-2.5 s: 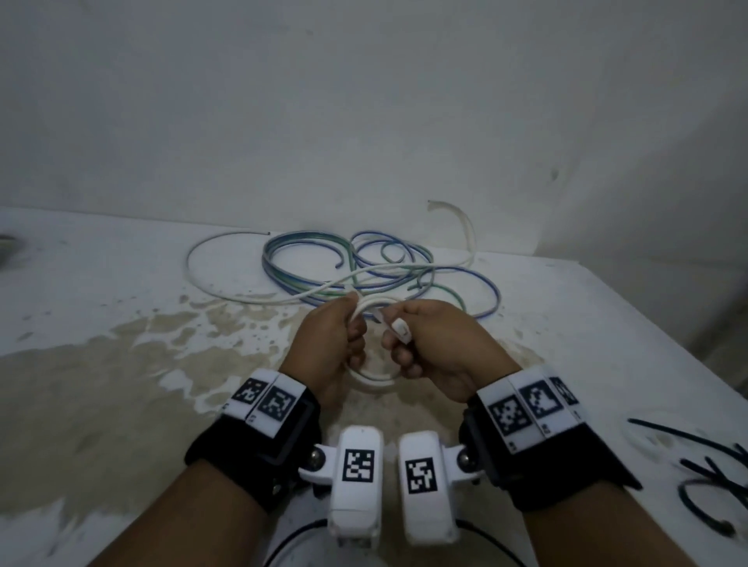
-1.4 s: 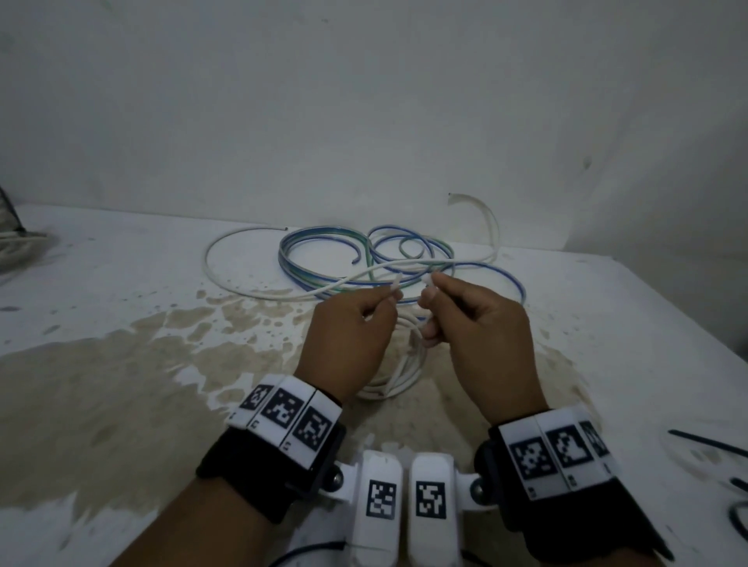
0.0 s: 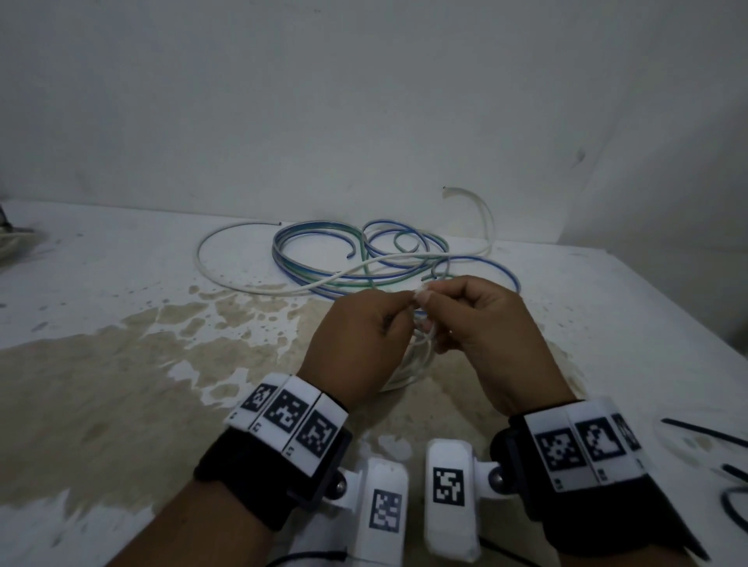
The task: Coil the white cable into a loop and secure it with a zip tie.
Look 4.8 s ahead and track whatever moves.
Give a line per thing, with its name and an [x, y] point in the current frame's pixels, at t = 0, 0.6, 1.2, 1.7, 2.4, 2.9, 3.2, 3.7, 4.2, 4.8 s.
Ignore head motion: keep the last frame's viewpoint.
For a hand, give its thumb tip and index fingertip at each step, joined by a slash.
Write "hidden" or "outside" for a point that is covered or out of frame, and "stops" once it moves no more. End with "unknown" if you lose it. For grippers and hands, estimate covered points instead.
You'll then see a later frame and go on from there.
small white cable coil: [403, 351] [406, 352] [417, 357] [419, 346] [426, 347] [434, 360] [432, 371] [428, 373] [434, 373] [423, 379]
white zip tie: [420, 299] [415, 304] [418, 309] [426, 293] [439, 286] [459, 270] [445, 290] [447, 281] [457, 284] [452, 272]
left hand: [408, 304]/[422, 313] [410, 299]/[418, 327] [417, 310]/[420, 340] [409, 285]/[422, 296] [436, 304]/[439, 286] [433, 304]/[432, 298] [418, 300]/[416, 318] [427, 304]/[430, 310] [415, 306]/[421, 316] [424, 307]/[426, 306]
right hand: [420, 293]/[419, 297] [419, 288]/[424, 300] [420, 301]/[427, 316] [435, 277]/[433, 296] [436, 286]/[432, 290] [431, 287]/[425, 282] [433, 300]/[420, 295] [431, 294]/[426, 287] [440, 292]/[437, 287] [441, 285]/[433, 284]

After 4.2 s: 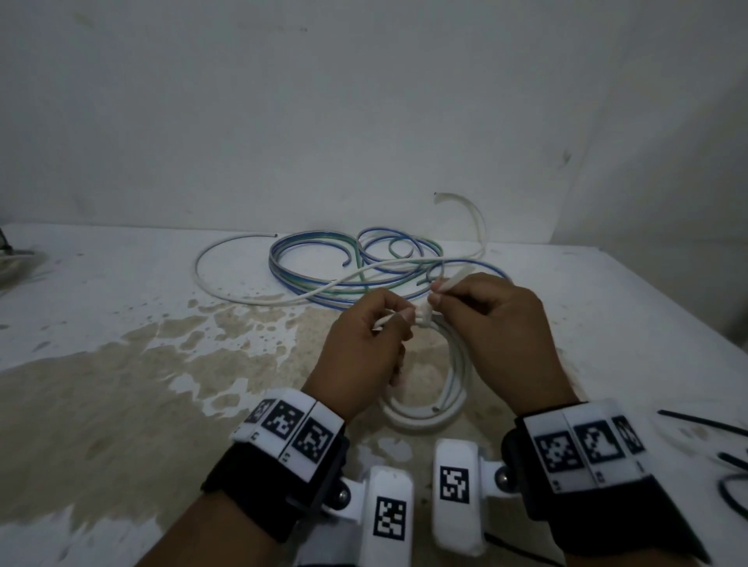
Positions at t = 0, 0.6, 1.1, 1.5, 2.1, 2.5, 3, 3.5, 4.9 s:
small white cable coil: [425, 372] [416, 378] [394, 348] [223, 369] outside outside outside outside outside
white zip tie: [448, 286] [442, 275] [347, 272] [178, 304] outside outside outside hidden hidden
white cable: [341, 279] [341, 279] [341, 279] [341, 279] [341, 279] [341, 279] [341, 279] [341, 279] [302, 338]
left hand: [408, 310]/[414, 318] [416, 310]/[418, 309] [353, 310]/[362, 309] [217, 356]/[216, 364] outside outside outside [168, 282]/[167, 286] [193, 293]/[199, 292]
right hand: [431, 295]/[427, 290] [432, 288]/[424, 287] [424, 307]/[403, 323] [271, 313]/[261, 332] [62, 320]/[67, 334] [86, 316]/[84, 328] [127, 307]/[126, 322] [272, 314]/[309, 338] [283, 325]/[281, 320]

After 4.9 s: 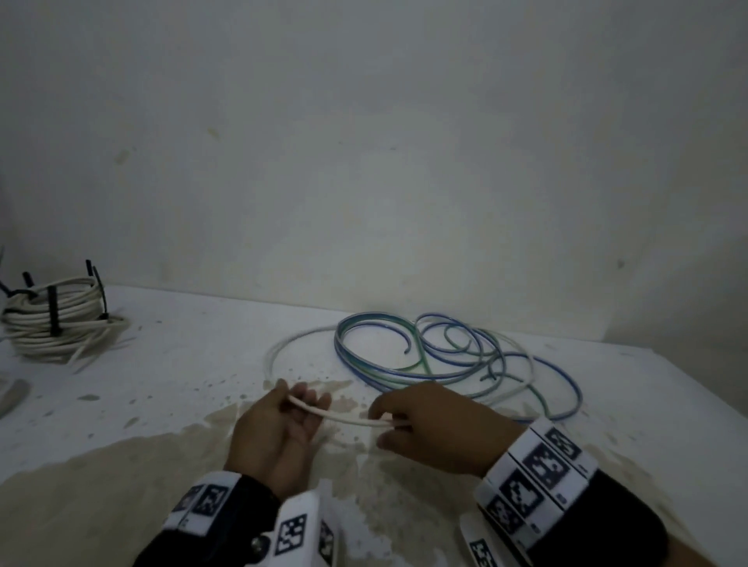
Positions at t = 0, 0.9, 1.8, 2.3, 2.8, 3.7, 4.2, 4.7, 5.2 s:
white cable: [351, 420] [423, 505] [403, 275] [385, 298] [317, 347] [348, 397] [325, 424] [327, 419] [303, 423]
left hand: [284, 382]/[294, 384] [290, 376]/[308, 359] [368, 322]/[398, 341] [405, 348]/[431, 343] [314, 277]/[334, 295] [335, 335]/[341, 366] [285, 320]/[293, 347] [253, 320]/[255, 347] [197, 330]/[199, 360]
right hand: [380, 429]/[373, 421] [596, 361]/[586, 349] [463, 354]/[457, 348] [429, 350]/[411, 345] [327, 483]/[335, 519] [399, 456]/[390, 458] [407, 495]/[450, 534] [439, 476]/[463, 506] [446, 407]/[476, 431]

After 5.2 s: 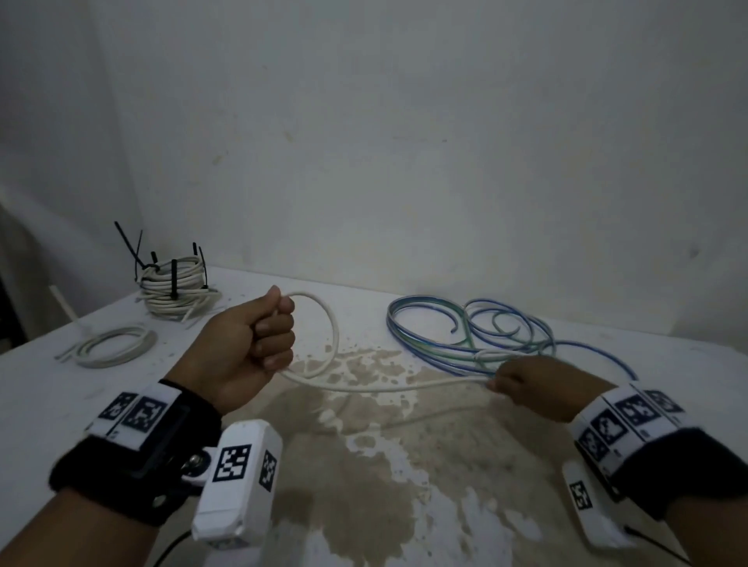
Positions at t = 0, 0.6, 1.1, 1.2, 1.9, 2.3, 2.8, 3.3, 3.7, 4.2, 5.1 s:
white cable: [356, 387] [362, 275] [374, 318] [374, 314] [430, 298] [445, 286] [422, 290] [411, 294] [400, 300] [393, 317] [441, 353]
left hand: [280, 286]/[283, 307] [322, 313]/[328, 342] [356, 286]/[380, 322] [364, 283]/[373, 313] [392, 258]/[402, 305] [433, 301]/[408, 333] [458, 343]/[436, 368] [392, 266]/[415, 304] [394, 264]/[410, 292] [362, 267]/[374, 290] [401, 265]/[425, 330]
right hand: [484, 372]/[510, 395] [416, 239]/[407, 260] [380, 337]/[378, 353] [386, 340]/[376, 352] [464, 267]/[454, 272] [477, 254]/[468, 277] [467, 248]/[473, 277] [423, 309]/[400, 311] [402, 320]/[386, 308] [402, 371]/[409, 395] [454, 310]/[447, 309]

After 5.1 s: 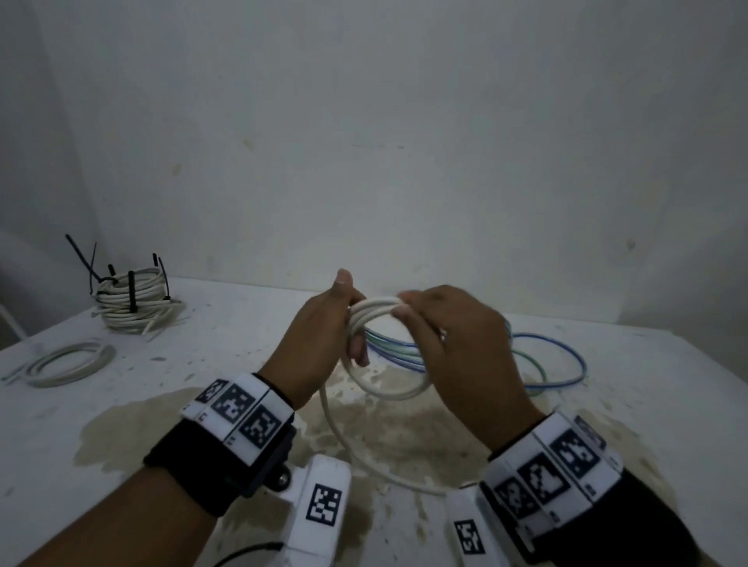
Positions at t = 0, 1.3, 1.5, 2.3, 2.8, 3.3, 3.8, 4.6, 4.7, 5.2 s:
white cable: [388, 348] [480, 275] [482, 293] [434, 349] [423, 353] [431, 376] [439, 367] [437, 410] [447, 408] [518, 415]
left hand: [348, 267]/[374, 327] [368, 364]/[390, 370] [391, 407]/[408, 391] [427, 335]/[424, 359] [415, 336]/[419, 367] [451, 360]/[414, 307] [418, 318]/[431, 334] [419, 338]/[432, 359] [431, 334]/[438, 356] [504, 351]/[499, 382]
right hand: [397, 307]/[393, 306] [526, 232]/[504, 243] [521, 256]/[503, 265] [430, 314]/[423, 352] [414, 347]/[412, 378] [459, 329]/[428, 341] [472, 318]/[449, 322] [459, 354]/[436, 349] [473, 352]/[451, 351] [552, 373]/[528, 365]

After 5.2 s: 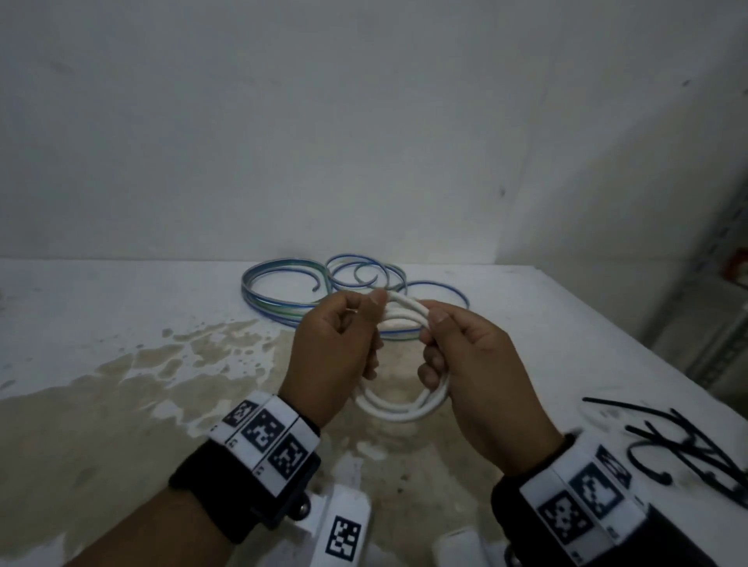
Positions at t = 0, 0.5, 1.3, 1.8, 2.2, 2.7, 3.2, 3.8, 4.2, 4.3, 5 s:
white cable: [402, 357] [415, 371] [432, 404] [422, 406] [410, 397] [347, 349] [337, 342] [338, 360] [338, 371] [335, 375] [338, 362]
white zip tie: hidden hidden hidden hidden hidden [383, 311] [348, 337] [304, 305] [317, 297] [317, 304] [303, 302]
left hand: [384, 295]/[383, 328] [390, 305]/[392, 329] [406, 346]/[418, 364] [395, 353]/[414, 356] [379, 347]/[394, 354] [301, 309]/[316, 325] [306, 306]/[313, 308] [309, 316]/[324, 309] [327, 318]/[340, 310] [327, 323]/[333, 300] [315, 321]/[322, 305]
right hand: [431, 311]/[409, 307] [432, 323]/[419, 299] [546, 353]/[557, 372] [589, 409]/[611, 404] [576, 377]/[582, 376] [422, 324]/[446, 344] [368, 343]/[372, 356] [327, 345]/[322, 345] [336, 314]/[333, 326] [331, 328]/[331, 334] [343, 315]/[335, 304]

